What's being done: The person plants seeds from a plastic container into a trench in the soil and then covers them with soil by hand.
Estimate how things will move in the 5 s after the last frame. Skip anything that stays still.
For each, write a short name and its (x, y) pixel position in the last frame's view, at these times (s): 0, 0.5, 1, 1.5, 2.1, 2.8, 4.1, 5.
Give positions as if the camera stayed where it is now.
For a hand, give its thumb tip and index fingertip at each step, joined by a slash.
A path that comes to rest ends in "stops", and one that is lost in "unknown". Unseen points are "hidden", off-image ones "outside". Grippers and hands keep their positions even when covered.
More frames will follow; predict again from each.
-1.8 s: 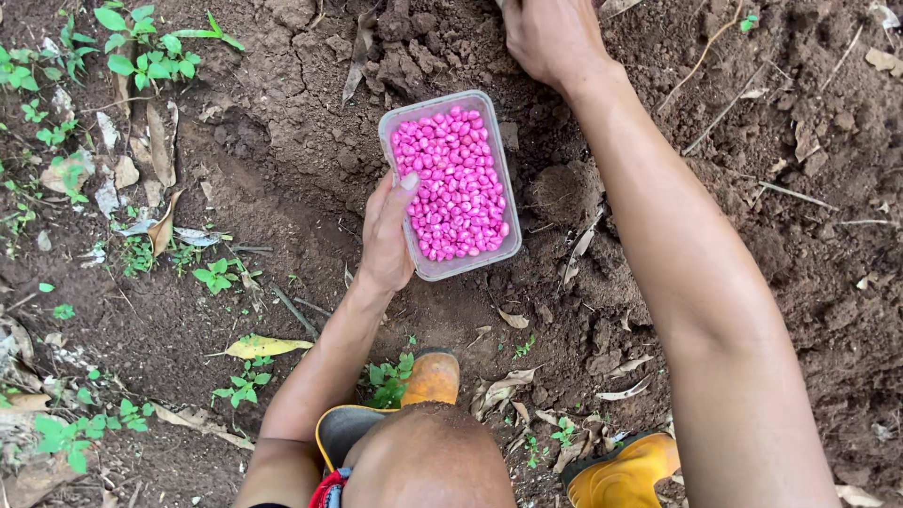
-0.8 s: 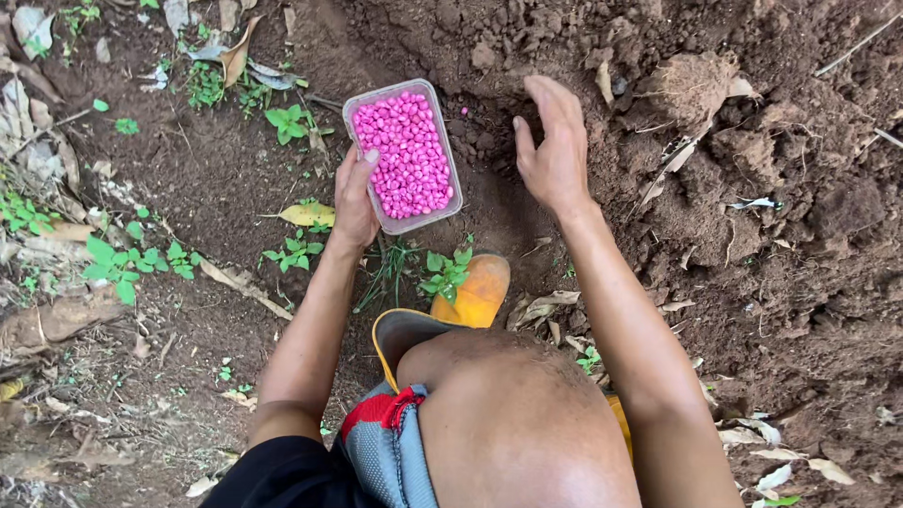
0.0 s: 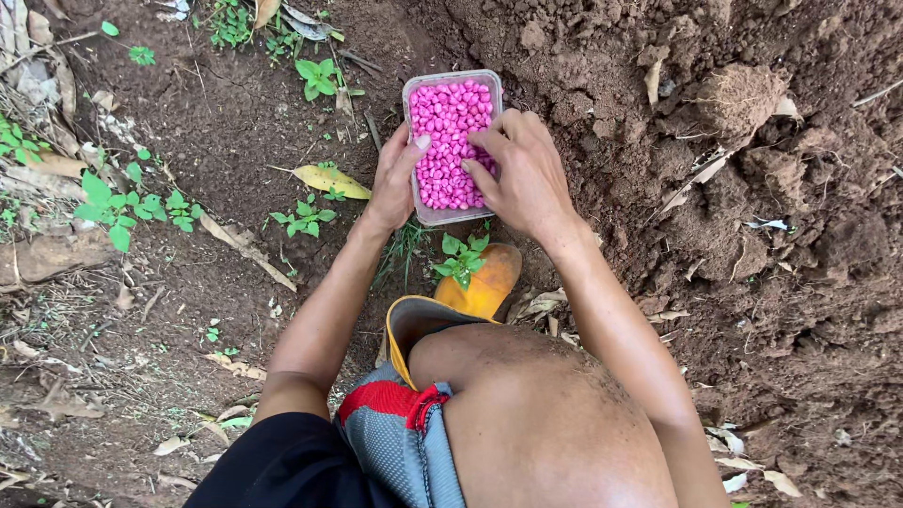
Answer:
clear plastic container of pink seeds: (453, 147) (437, 151) (402, 133) (391, 132) (393, 130) (395, 129) (446, 95) (419, 147)
pink seed: hidden hidden (455, 51) (443, 33) (430, 16) (430, 16) hidden hidden
left hand: (429, 144)/(437, 113) (409, 150)/(419, 121) (373, 136)/(383, 115) (357, 136)/(373, 112) (361, 133)/(374, 109) (363, 132)/(376, 107) (417, 85)/(432, 60) (374, 142)/(402, 111)
right hand: (472, 165)/(470, 145) (437, 165)/(437, 161) (457, 58)/(454, 54) (429, 14)/(428, 14) (513, 38)/outside (491, 127)/(487, 85) (670, 249)/(656, 234) (581, 130)/(570, 86)

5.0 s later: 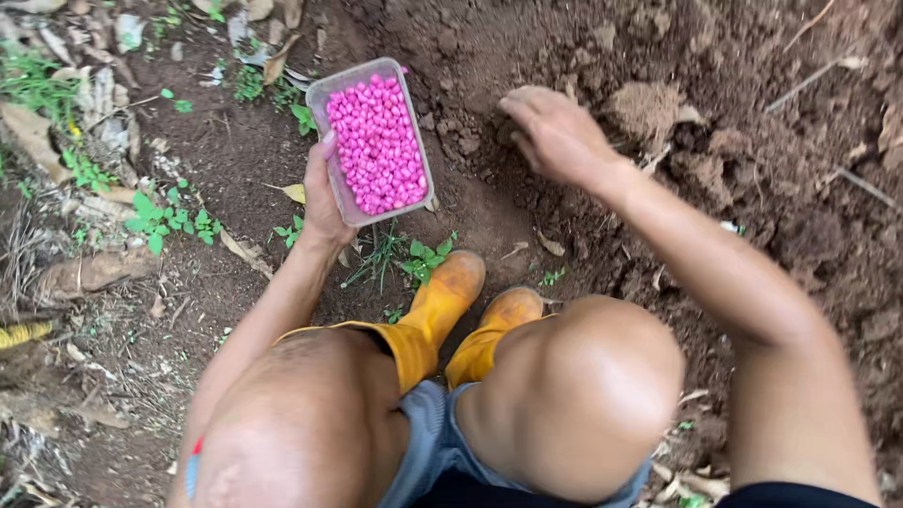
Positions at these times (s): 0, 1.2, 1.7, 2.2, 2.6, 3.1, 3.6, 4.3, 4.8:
clear plastic container of pink seeds: (371, 143) outside outside outside outside outside outside outside outside
left hand: (330, 134)/(361, 119) outside outside outside outside outside outside outside outside
right hand: (515, 133)/(501, 99) (497, 64)/(506, 61) outside outside outside outside outside outside outside

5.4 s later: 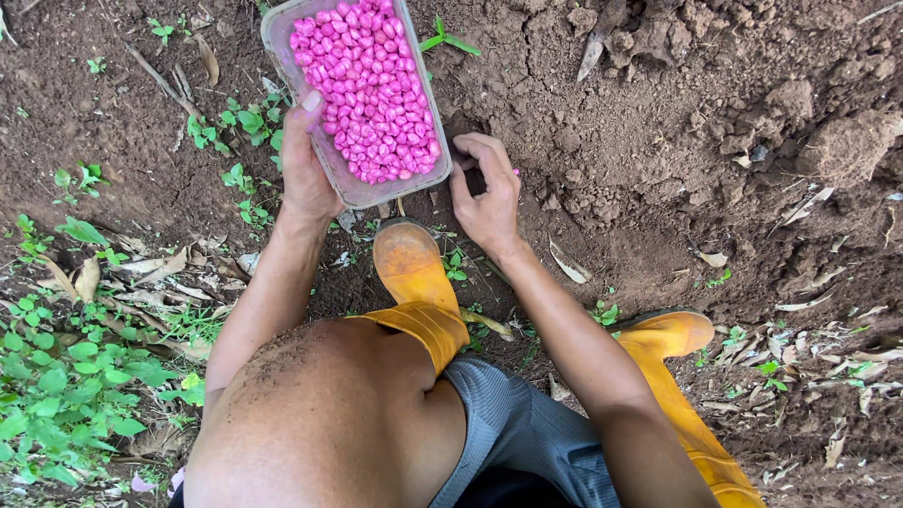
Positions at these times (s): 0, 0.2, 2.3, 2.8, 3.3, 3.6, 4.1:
clear plastic container of pink seeds: (358, 96) (364, 95) (483, 133) (483, 136) (481, 127) (506, 135) (513, 160)
left hand: (316, 102)/(344, 63) (322, 105)/(352, 72) (450, 125)/(467, 92) (446, 128)/(466, 90) (444, 117)/(464, 81) (464, 130)/(487, 92) (492, 155)/(510, 105)

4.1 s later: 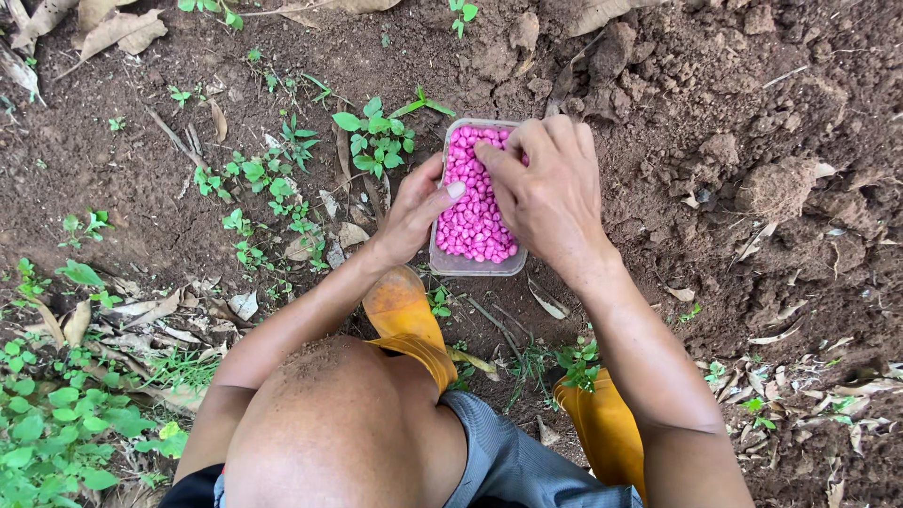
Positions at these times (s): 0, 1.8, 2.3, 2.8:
clear plastic container of pink seeds: (483, 198) (438, 171) (445, 170) (448, 173)
left hand: (463, 193)/(479, 153) (404, 166)/(423, 131) (411, 165)/(430, 125) (414, 161)/(433, 133)
right hand: (501, 163)/(485, 158) outside unknown

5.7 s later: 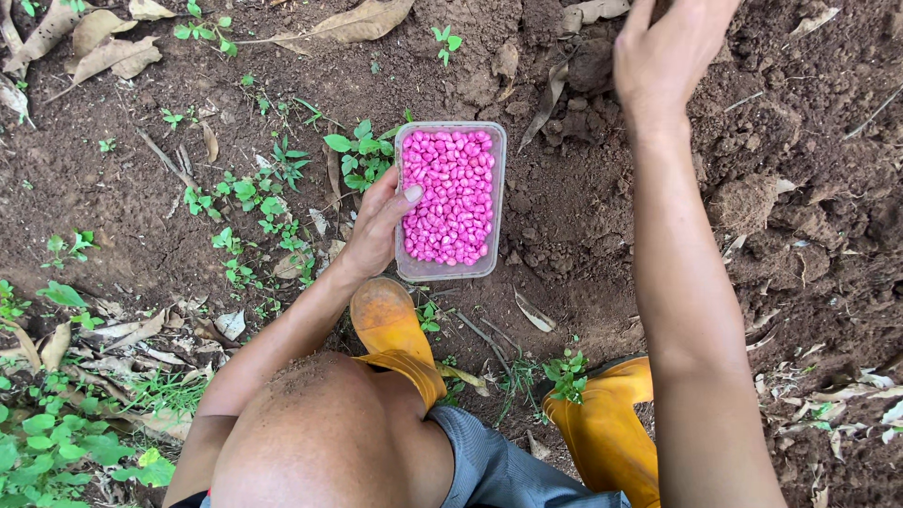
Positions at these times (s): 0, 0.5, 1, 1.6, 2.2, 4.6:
clear plastic container of pink seeds: (449, 199) (453, 204) (405, 165) (324, 152) (342, 159) (335, 176)
left hand: (417, 191)/(433, 162) (421, 193)/(437, 166) (373, 168)/(389, 136) (283, 156)/(306, 119) (303, 162)/(324, 127) (298, 183)/(318, 144)

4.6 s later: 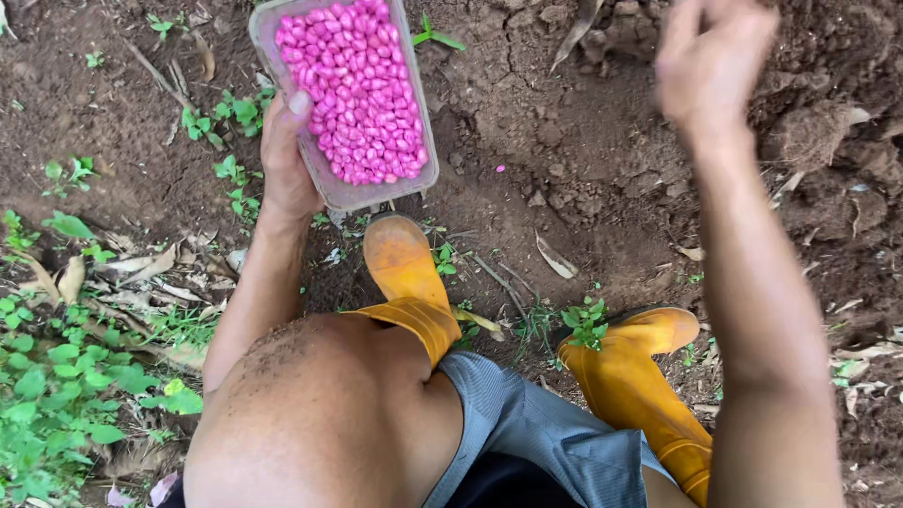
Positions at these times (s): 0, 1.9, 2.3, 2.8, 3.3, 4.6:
clear plastic container of pink seeds: (346, 99) (379, 91) (384, 97) (395, 101) stops
left hand: (304, 104)/(325, 60) (345, 94)/(364, 56) (348, 97)/(369, 59) (358, 99)/(380, 58) (361, 101)/(383, 59) (363, 106)/(385, 64)
right hand: outside/(664, 15) (699, 28)/(690, 80) (513, 131)/(511, 130) (524, 143)/(517, 169) (514, 185)/(508, 194) (500, 223)/(519, 218)

